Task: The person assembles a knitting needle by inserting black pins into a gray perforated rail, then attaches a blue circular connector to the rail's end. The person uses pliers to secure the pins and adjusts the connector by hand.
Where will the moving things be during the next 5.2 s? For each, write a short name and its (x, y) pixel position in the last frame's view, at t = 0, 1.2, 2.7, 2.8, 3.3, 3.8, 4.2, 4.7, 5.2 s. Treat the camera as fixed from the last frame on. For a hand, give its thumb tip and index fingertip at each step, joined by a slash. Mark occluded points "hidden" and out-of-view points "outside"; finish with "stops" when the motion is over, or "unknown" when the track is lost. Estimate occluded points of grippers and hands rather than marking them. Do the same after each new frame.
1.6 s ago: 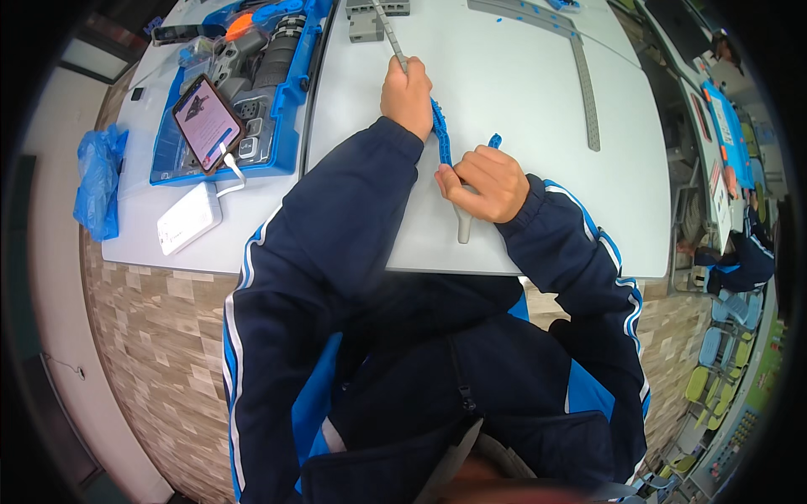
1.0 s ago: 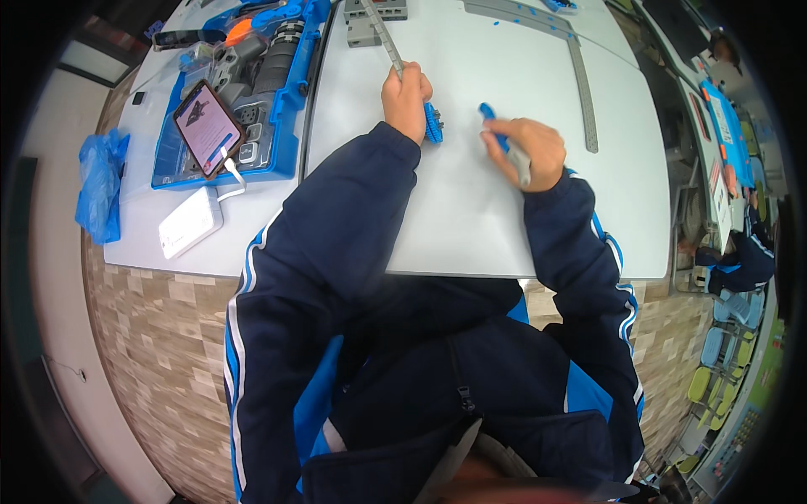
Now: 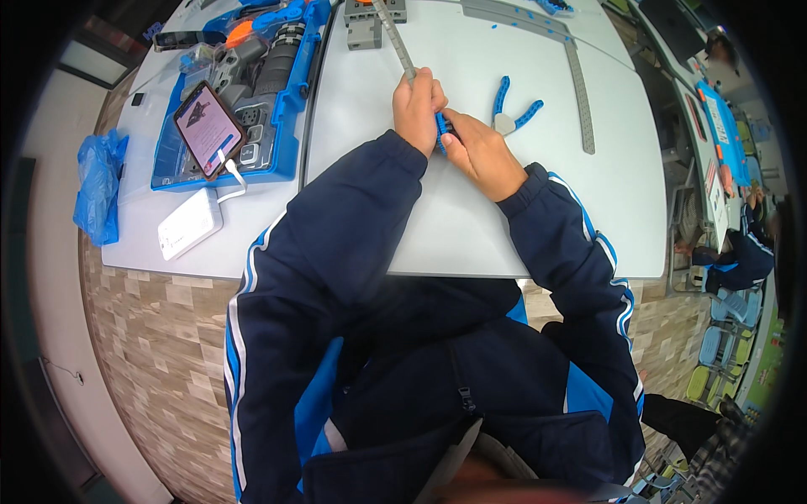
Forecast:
gray perforated rail with blue circular connector: (409, 68) (404, 75) (394, 67) (392, 68) (386, 51) (391, 63) (395, 65) (405, 65) (405, 64)
gray pliers with blue handles: (509, 117) (509, 117) (509, 117) (509, 117) (483, 106) stops
left hand: (427, 69)/(426, 92) (465, 121)/(461, 95) (445, 72)/(471, 75) (435, 68)/(461, 71) (392, 56)/(423, 77) (401, 60)/(418, 86) (402, 60)/(420, 88) (412, 58)/(424, 89) (413, 57)/(427, 88)
right hand: (445, 137)/(443, 110) (472, 128)/(471, 93) (448, 140)/(468, 108) (469, 131)/(478, 107) (515, 131)/(507, 120) (455, 147)/(450, 122) (456, 146)/(445, 107) stops

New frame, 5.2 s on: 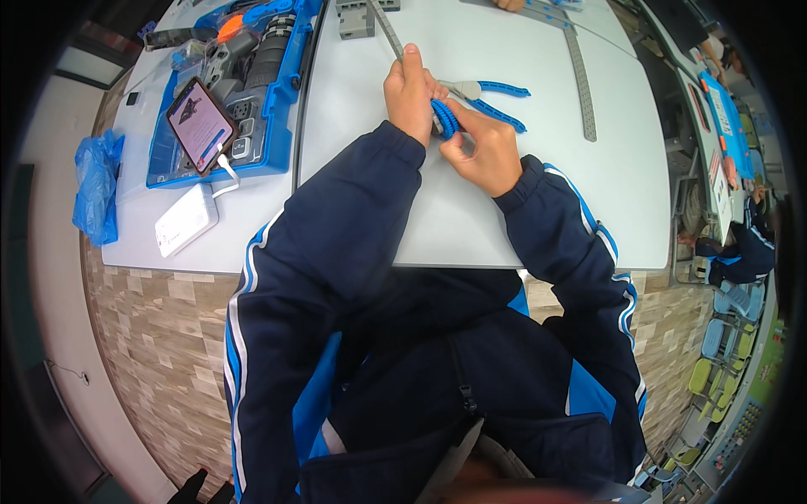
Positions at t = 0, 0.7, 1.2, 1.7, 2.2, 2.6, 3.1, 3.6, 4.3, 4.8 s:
gray perforated rail with blue circular connector: (398, 52) (423, 39) (427, 41) (432, 51) (408, 35) (429, 40) (407, 43) (406, 44) (409, 42) (423, 43)
left hand: (406, 44)/(421, 75) (418, 41)/(436, 82) (425, 45)/(439, 88) (434, 57)/(438, 100) (406, 37)/(425, 80) (425, 43)/(442, 90) (405, 45)/(432, 85) (402, 47)/(427, 87) (406, 46)/(428, 88) (428, 47)/(434, 89)
right hand: (456, 133)/(443, 98) (455, 118)/(433, 121) (454, 129)/(429, 120) (449, 137)/(428, 124) (453, 124)/(426, 113) (454, 129)/(432, 115) (456, 126)/(436, 113) (455, 129)/(437, 114) (454, 136)/(439, 115) (426, 155)/(438, 111)

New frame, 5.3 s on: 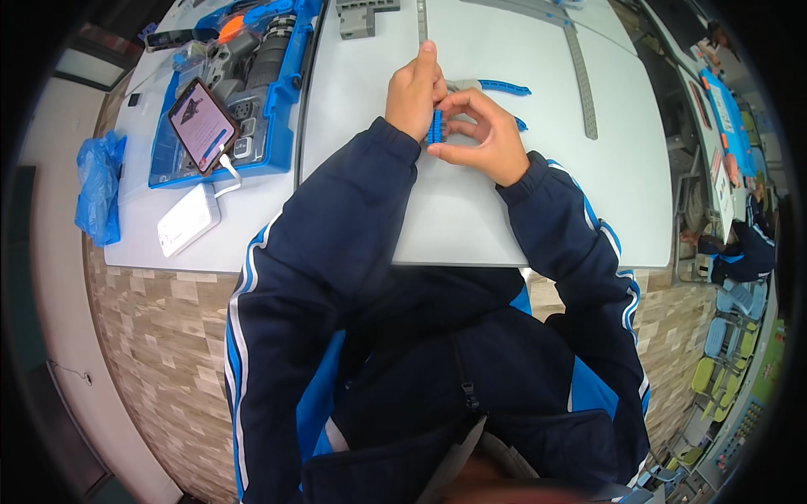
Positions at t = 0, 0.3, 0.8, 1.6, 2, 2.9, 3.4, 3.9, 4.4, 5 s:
gray perforated rail with blue circular connector: (422, 38) (382, 37) (388, 37) (411, 48) (415, 49) (426, 52) stops
gray pliers with blue handles: (482, 86) (477, 93) (501, 108) (499, 110) (502, 112) (496, 109) (464, 86) (475, 81) (441, 106) (426, 122)
left hand: (428, 43)/(435, 87) (396, 36)/(399, 76) (395, 38)/(403, 76) (422, 49)/(423, 88) (427, 50)/(425, 88) (435, 52)/(437, 89) (429, 55)/(446, 84) (436, 55)/(449, 90) (430, 56)/(450, 82) (428, 70)/(453, 92)
right hand: (432, 149)/(437, 111) (466, 119)/(471, 81) (487, 99)/(501, 91) (502, 77)/(491, 95) (510, 75)/(492, 94) (467, 90)/(481, 112) (439, 76)/(451, 90) (460, 64)/(469, 84) (416, 107)/(416, 96) (407, 115)/(413, 110)

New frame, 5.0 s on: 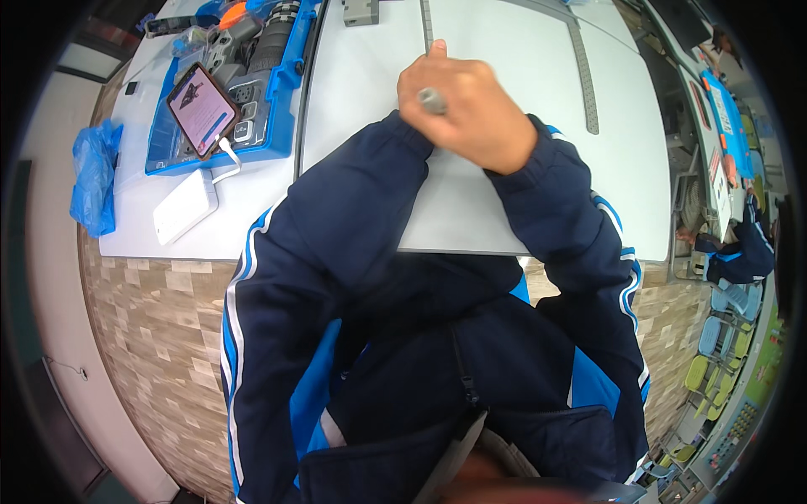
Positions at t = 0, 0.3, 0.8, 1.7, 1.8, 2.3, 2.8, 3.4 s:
gray perforated rail with blue circular connector: (429, 39) (433, 40) (430, 38) (404, 51) (407, 49) outside hidden hidden
gray pliers with blue handles: (435, 105) (487, 78) (424, 85) (495, 92) (502, 92) (530, 61) (518, 40) (512, 41)
left hand: (432, 58)/(456, 81) (442, 46)/(454, 79) (459, 54)/(461, 61) (418, 46)/(433, 77) (417, 46)/(431, 79) outside/(436, 17) (449, 93)/(440, 64) (444, 187)/(435, 139)
right hand: (412, 100)/(418, 95) (460, 66)/(464, 81) (402, 93)/(406, 85) (460, 82)/(492, 73) (468, 82)/(502, 79) (503, 54)/(528, 51) (507, 54)/(514, 36) (464, 86)/(455, 62)

